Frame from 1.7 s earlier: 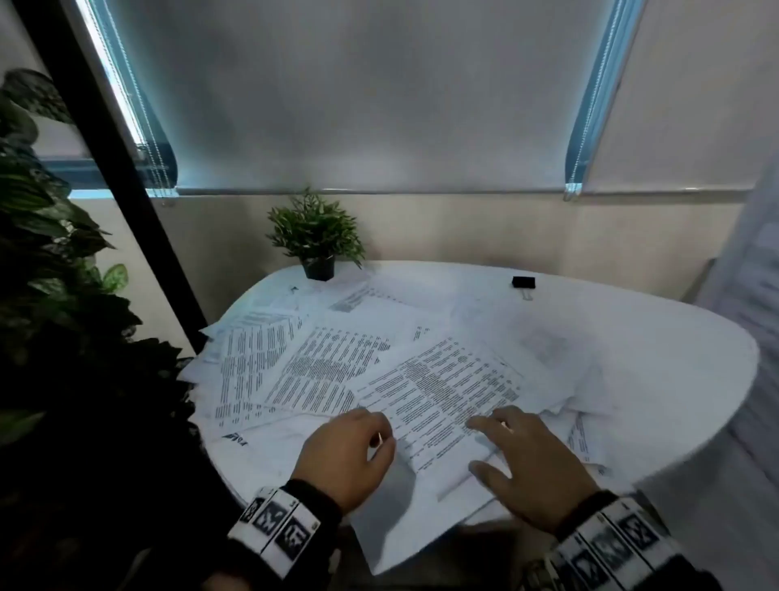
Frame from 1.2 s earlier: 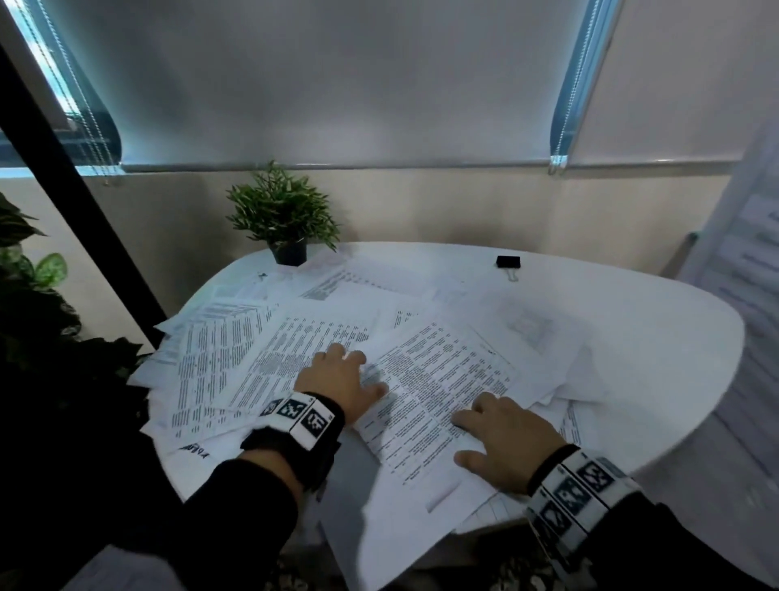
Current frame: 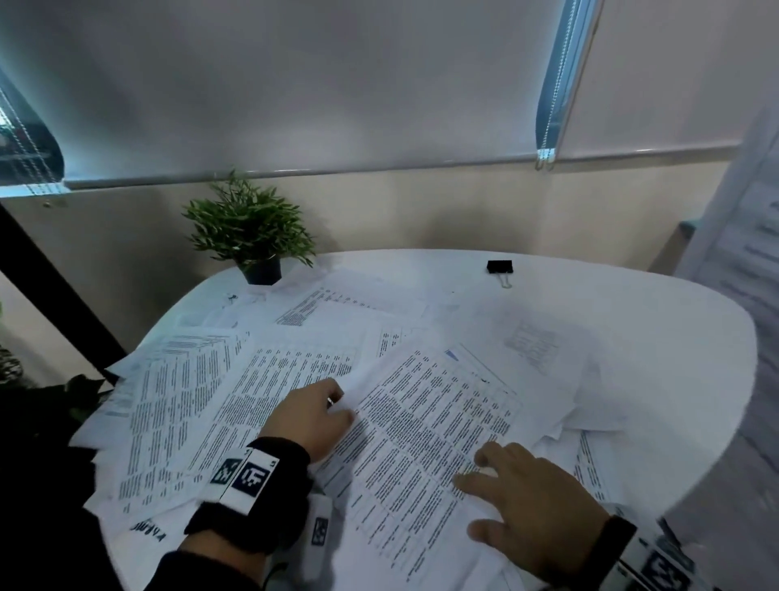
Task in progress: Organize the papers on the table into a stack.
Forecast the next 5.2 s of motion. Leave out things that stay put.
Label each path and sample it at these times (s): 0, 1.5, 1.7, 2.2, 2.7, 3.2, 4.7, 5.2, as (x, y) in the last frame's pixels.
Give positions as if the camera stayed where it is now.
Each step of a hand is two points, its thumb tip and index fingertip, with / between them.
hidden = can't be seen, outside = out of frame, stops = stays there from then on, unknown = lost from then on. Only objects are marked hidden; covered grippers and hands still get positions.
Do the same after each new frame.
sheet with dense printed table: (420, 451) (275, 448) (262, 459) hidden hidden hidden hidden hidden
sheet with colorful chart: hidden (439, 413) (457, 380) (378, 463) (334, 471) (318, 467) (302, 476) hidden
sheet with dense printed table: hidden hidden hidden hidden (445, 409) (466, 407) (340, 265) (324, 459)
sheet with sparse grid table: (536, 351) (536, 351) (536, 351) (536, 351) (536, 351) (536, 351) (536, 351) (505, 355)
left hand: (353, 405)/(347, 406) (219, 487)/(217, 459) (211, 491)/(187, 434) (248, 444)/(280, 452) (293, 483)/(276, 431) (269, 493)/(271, 434) (257, 444)/(277, 457) (276, 476)/(262, 455)
right hand: (465, 536)/(453, 494) (478, 416)/(500, 342) (510, 341)/(512, 301) (434, 356)/(447, 356) (424, 281)/(424, 276) (442, 372)/(484, 325) (315, 180)/(315, 165) (322, 342)/(344, 314)

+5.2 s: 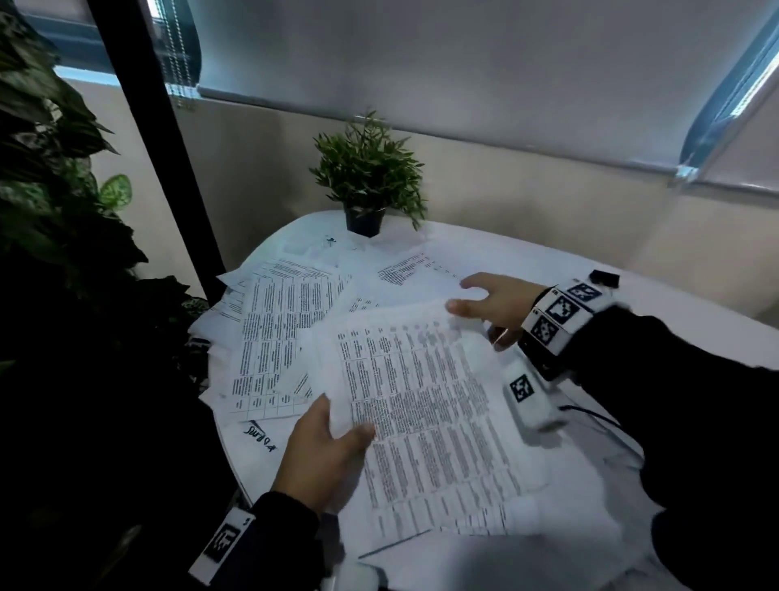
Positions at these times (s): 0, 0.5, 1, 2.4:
sheet with dense printed table: (420, 420) (422, 447) (424, 460) hidden
sheet with sparse grid table: (610, 376) (595, 366) (611, 381) (518, 455)
left hand: (387, 423)/(372, 399) (374, 448)/(397, 408) (378, 455)/(395, 428) (426, 455)/(376, 446)
right hand: (445, 307)/(461, 285) (547, 389)/(586, 339) (562, 366)/(569, 375) (525, 417)/(537, 393)

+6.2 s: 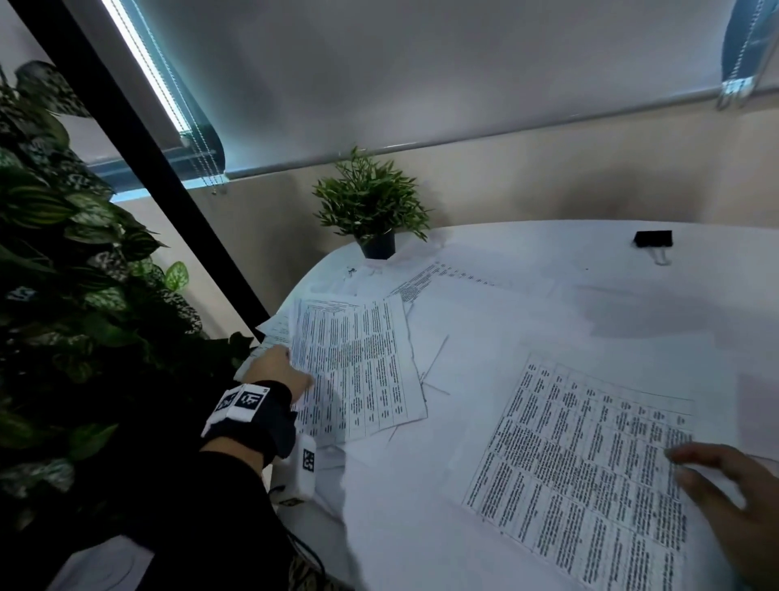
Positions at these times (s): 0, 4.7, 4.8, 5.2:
title page sheet: hidden (625, 431) (642, 429) (673, 459)
left hand: (312, 376)/(295, 372) (609, 292)/(622, 293) (565, 293)/(589, 292) (566, 320)/(571, 318)

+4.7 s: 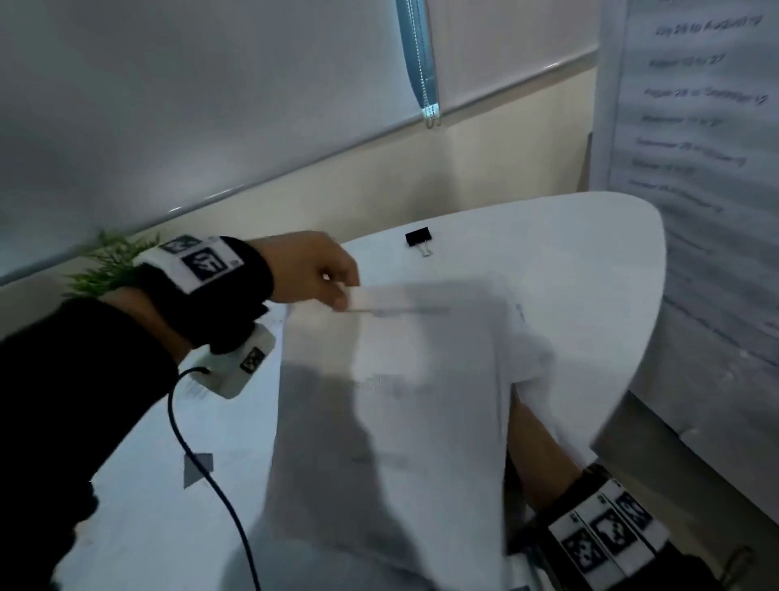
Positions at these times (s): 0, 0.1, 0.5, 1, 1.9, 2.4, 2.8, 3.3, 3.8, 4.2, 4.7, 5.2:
title page sheet: (392, 420) (394, 416) (416, 431) (413, 421) (438, 262) (491, 271) (552, 281) stops
sheet with dense printed table: hidden hidden hidden hidden hidden (284, 501) (284, 501) (287, 550) (92, 384) (408, 358) (473, 406) (471, 404)
printed table sheet with pink marks: hidden hidden hidden hidden hidden hidden (286, 378) (286, 378) (286, 378) (286, 378) (302, 381) (282, 384)
left hand: (345, 309)/(353, 307) (319, 321)/(325, 317) (340, 339)/(340, 338) (371, 328)/(329, 280) (369, 275)/(369, 260) (276, 340)/(268, 331) (209, 431)/(192, 430) (290, 487)/(273, 452) (132, 330)/(147, 309) (416, 428)/(431, 393) (288, 440)/(309, 394) (297, 429)/(289, 426)

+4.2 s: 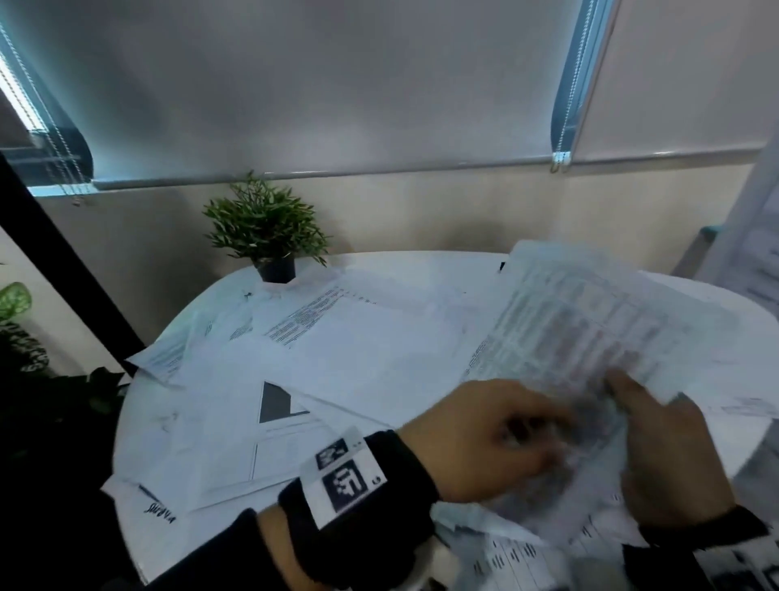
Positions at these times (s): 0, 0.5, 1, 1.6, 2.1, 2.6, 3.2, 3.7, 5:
sheet with dense printed table: (584, 372) (558, 445) (557, 441) (534, 554) hidden hidden hidden hidden hidden
printed table sheet with pink marks: (377, 359) (392, 361) (383, 356) (504, 392) (547, 441) (672, 331) (686, 353) stops
sheet with dense printed table: (310, 313) (310, 313) (310, 313) (310, 313) (310, 313) (310, 313) (310, 313) (339, 318) (441, 408)
left hand: (548, 440)/(565, 413) (363, 409)/(389, 375) (378, 402)/(370, 397) (409, 306)/(410, 301) (447, 359)/(436, 362) (430, 361)/(423, 351) (398, 368)/(374, 345) (388, 373)/(365, 353) (419, 354)/(395, 338)
right hand: (607, 364)/(588, 355) (625, 463)/(628, 428) (613, 449)/(650, 428) (604, 433)/(597, 416) (667, 407)/(603, 397) (778, 347)/outside (593, 357)/(589, 324) (477, 416)/(475, 382) (531, 415)/(526, 371)

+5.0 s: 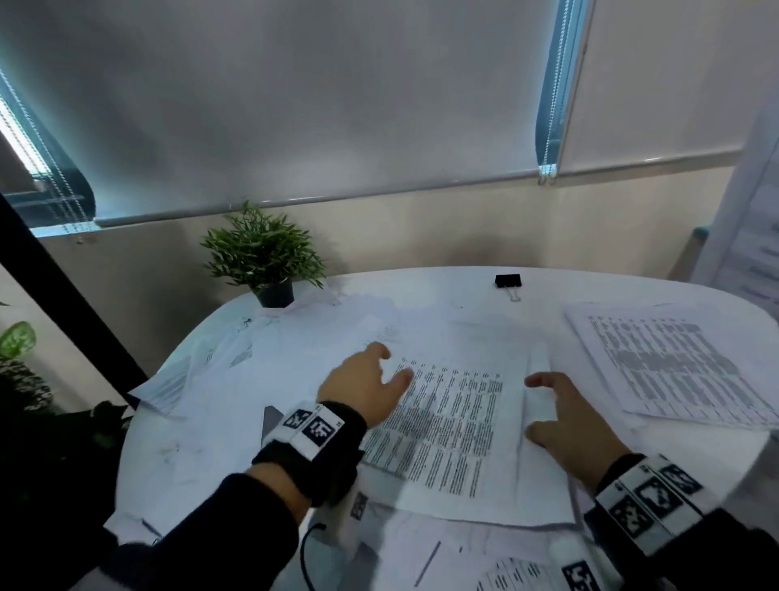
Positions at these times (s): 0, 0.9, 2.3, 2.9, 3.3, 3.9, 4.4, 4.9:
sheet with dense printed table: (438, 426) (575, 439) (588, 443) hidden hidden hidden hidden hidden
sheet with printed form: hidden (385, 394) (427, 296) (579, 425) (691, 332) (663, 353) stops
sheet with dense printed table: hidden hidden hidden hidden hidden (364, 382) (340, 404) (331, 419)
left hand: (416, 372)/(392, 357) (354, 386)/(299, 363) (366, 296)/(365, 286) (504, 399)/(486, 386) (444, 404)/(428, 375) (396, 422)/(382, 387) (397, 440)/(384, 407) (278, 471)/(284, 425)
right hand: (531, 429)/(522, 385) (640, 470)/(627, 437) (641, 471)/(625, 442) (623, 459)/(648, 437) outside/(778, 305) (601, 371)/(599, 355) (503, 422)/(492, 407) (388, 343)/(382, 340)

